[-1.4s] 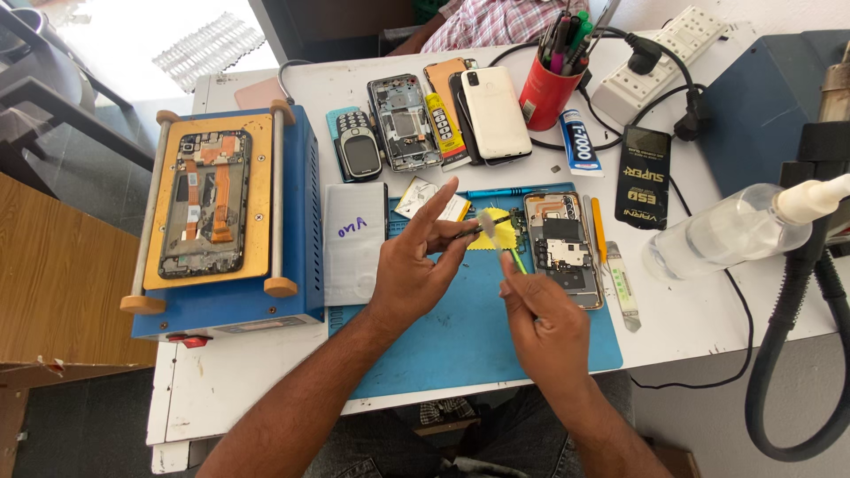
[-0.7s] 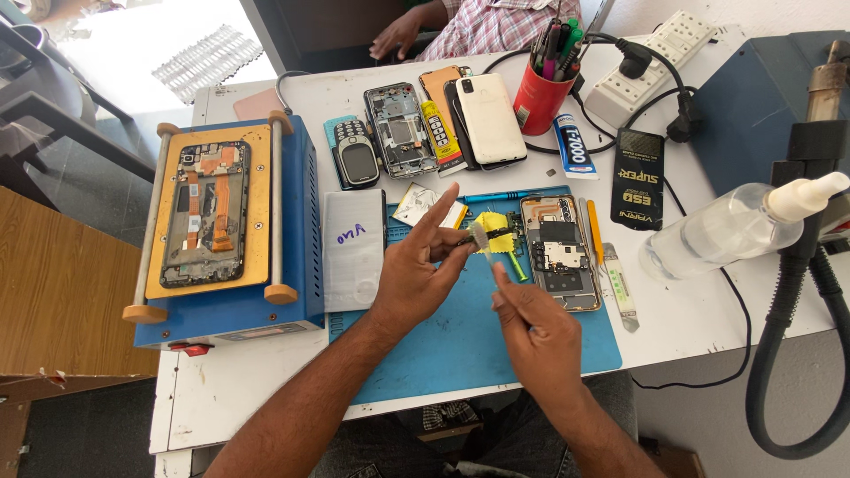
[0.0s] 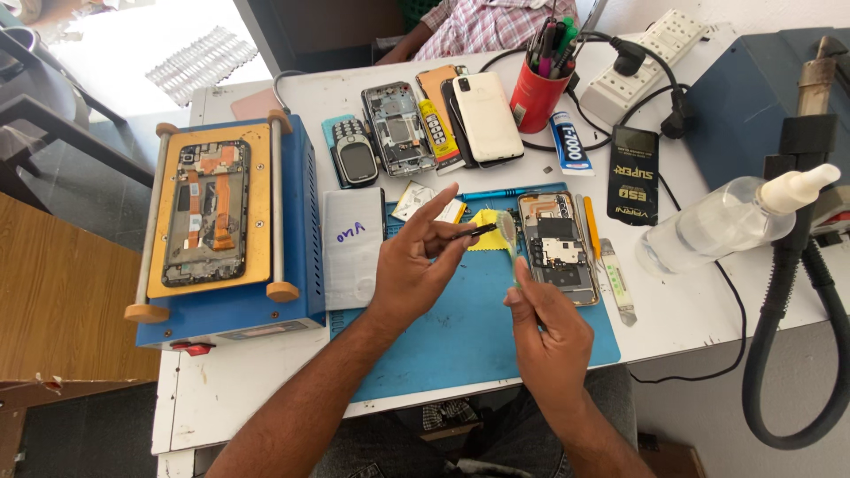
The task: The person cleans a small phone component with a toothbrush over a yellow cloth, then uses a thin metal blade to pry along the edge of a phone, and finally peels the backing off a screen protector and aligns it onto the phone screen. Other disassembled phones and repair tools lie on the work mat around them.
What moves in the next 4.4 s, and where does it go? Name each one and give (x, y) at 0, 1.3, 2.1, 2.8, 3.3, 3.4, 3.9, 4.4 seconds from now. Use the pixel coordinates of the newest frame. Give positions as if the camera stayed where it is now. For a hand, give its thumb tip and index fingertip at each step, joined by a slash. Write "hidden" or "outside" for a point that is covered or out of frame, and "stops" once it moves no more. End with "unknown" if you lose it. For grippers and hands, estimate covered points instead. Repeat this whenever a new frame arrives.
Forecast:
left hand: (464, 244)/(450, 188) (449, 226)/(468, 215) (436, 217)/(454, 209) (442, 217)/(456, 209) (444, 216)/(456, 208) (446, 220)/(456, 208) (447, 223)/(455, 210) (452, 225)/(459, 212)
right hand: (512, 293)/(517, 263) (524, 291)/(527, 259) (523, 295)/(534, 258) (512, 292)/(522, 255) stops

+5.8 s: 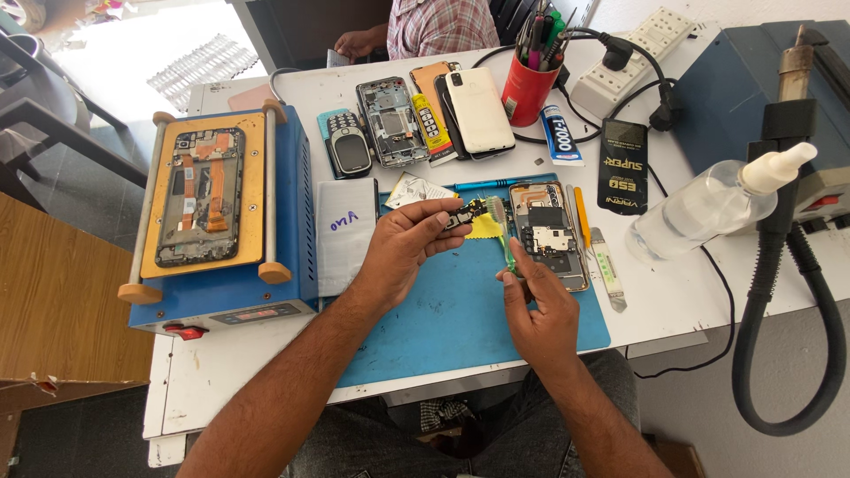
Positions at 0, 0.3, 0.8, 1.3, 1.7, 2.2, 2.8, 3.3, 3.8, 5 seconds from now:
left hand: (443, 214)/(458, 204) (444, 215)/(461, 207) (450, 221)/(465, 207) (458, 227)/(469, 207) (455, 227)/(467, 206) (454, 224)/(464, 197) (458, 229)/(456, 186) (453, 223)/(459, 192) (449, 222)/(462, 207) (448, 221)/(458, 203)
right hand: (505, 276)/(512, 242) (500, 279)/(506, 243) (504, 274)/(515, 239) (510, 273)/(520, 238) (489, 287)/(493, 251) (490, 283)/(493, 250) (497, 278)/(501, 245) (511, 276)/(524, 239) stops

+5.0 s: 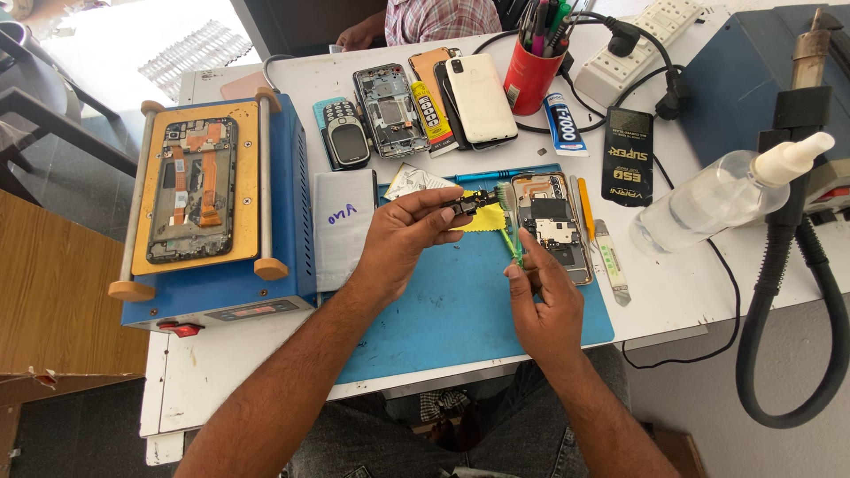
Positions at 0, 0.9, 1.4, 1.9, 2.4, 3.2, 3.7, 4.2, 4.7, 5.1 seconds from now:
small black phone component: (469, 203) (470, 211) (475, 211) (464, 203) (464, 206) (455, 202) (465, 204) (465, 198) (465, 184) (464, 204)
green toothbrush: (518, 247) (505, 255) (493, 265) (510, 254) (512, 252) (506, 252) (529, 245) (544, 239) (517, 165) (499, 184)
left hand: (449, 213)/(458, 194) (460, 227)/(448, 163) (450, 224)/(438, 165) (440, 208)/(443, 173) (443, 215)/(442, 175) (433, 207)/(431, 171) (435, 206)/(448, 192) (444, 206)/(452, 186) (429, 190)/(445, 188) (432, 197)/(451, 199)
right hand: (509, 272)/(522, 235) (500, 276)/(502, 241) (486, 286)/(483, 251) (503, 277)/(510, 243) (504, 274)/(512, 239) (499, 274)/(504, 239) (514, 266)/(527, 229) (526, 264)/(518, 240) (496, 173)/(491, 155) (490, 199)/(492, 200)

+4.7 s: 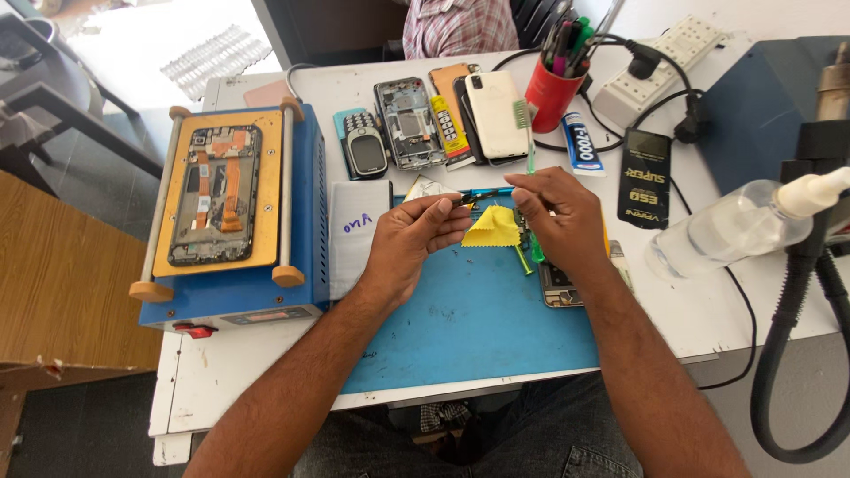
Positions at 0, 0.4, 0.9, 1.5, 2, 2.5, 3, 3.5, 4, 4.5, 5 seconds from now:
small black phone component: (479, 198) (478, 218) (485, 222) (482, 212) (481, 219) (441, 182) (448, 192) (449, 183) (444, 181) (452, 181) (481, 228)
green toothbrush: (533, 182) (513, 200) (514, 201) (520, 197) (512, 205) (507, 212) (510, 211) (507, 213) (485, 240) (498, 225) (539, 218)
left hand: (443, 203)/(459, 201) (446, 210)/(465, 212) (457, 224)/(472, 221) (429, 233)/(422, 183) (458, 225)/(472, 203) (425, 197)/(433, 171) (431, 201)/(447, 177) (421, 202)/(436, 169) (418, 199)/(433, 167) (426, 202)/(443, 171) (458, 232)/(482, 220)
right hand: (511, 190)/(507, 171) (504, 214)/(505, 215) (509, 214)/(509, 219) (506, 214)/(509, 210) (505, 211)/(495, 206) (507, 228)/(516, 176) (506, 215)/(499, 196) (504, 222)/(496, 200) (489, 255)/(470, 229) (497, 239)/(484, 215) (505, 221)/(505, 197)

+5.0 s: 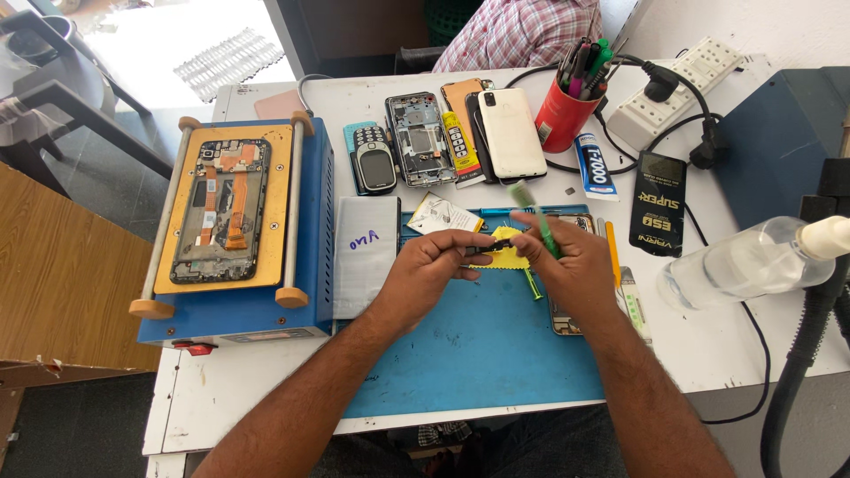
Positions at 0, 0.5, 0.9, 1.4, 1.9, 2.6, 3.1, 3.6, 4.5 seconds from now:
small black phone component: (489, 247) (489, 246) (472, 228) (460, 209) (464, 210) (455, 214) (487, 236) (484, 261) (486, 241)
green toothbrush: (549, 239) (555, 234) (552, 231) (513, 238) (514, 232) (530, 224) (540, 243) (532, 255) (543, 236)
left hand: (465, 250)/(490, 238) (471, 270)/(475, 210) (454, 235)/(456, 202) (439, 222)/(434, 180) (450, 234)/(439, 179) (444, 232)/(426, 176) (461, 240)/(469, 207) (479, 259)/(479, 253) (472, 256)/(479, 233)
right hand: (514, 241)/(515, 216) (514, 242)/(517, 224) (546, 226)/(533, 192) (507, 244)/(497, 214) (509, 241)/(496, 211) (519, 231)/(512, 203) (512, 246)/(513, 222) (497, 259)/(500, 239) (509, 240)/(510, 225)

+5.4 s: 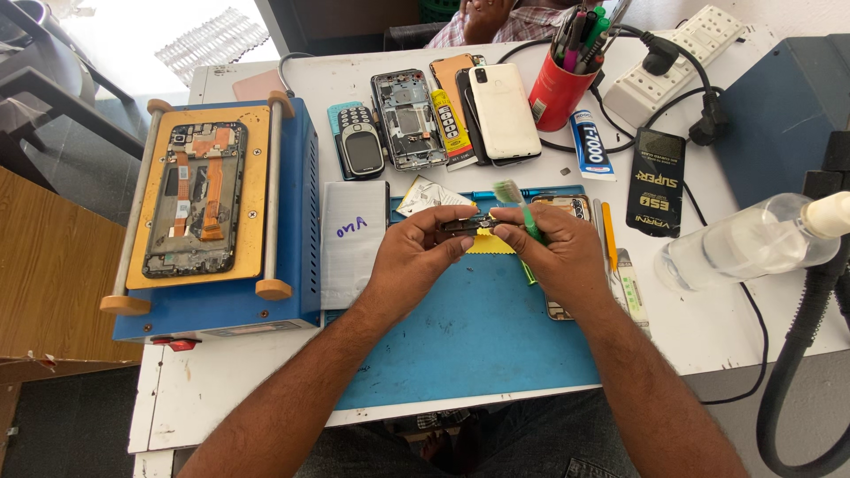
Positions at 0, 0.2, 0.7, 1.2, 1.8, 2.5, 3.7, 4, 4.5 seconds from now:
small black phone component: (471, 224) (471, 224) (470, 226) (473, 233) (475, 238) (472, 239) (454, 193) (456, 191) (463, 206)
green toothbrush: (534, 231) (533, 232) (533, 234) (537, 235) (531, 242) (532, 240) (504, 229) (506, 221) (546, 194)
left hand: (468, 243)/(473, 215) (469, 242)/(475, 216) (468, 240)/(472, 221) (468, 241)/(474, 232) (472, 239)/(474, 235) (449, 226)/(475, 228) (438, 216)/(442, 177) (438, 211)/(444, 173) (445, 220)/(451, 179)
right hand: (497, 234)/(496, 213) (498, 234)/(496, 213) (494, 237)/(495, 219) (501, 231)/(500, 228) (493, 238)/(500, 243) (495, 235)/(501, 234) (510, 242)/(479, 212) (511, 227)/(486, 197) (542, 199)/(538, 166)

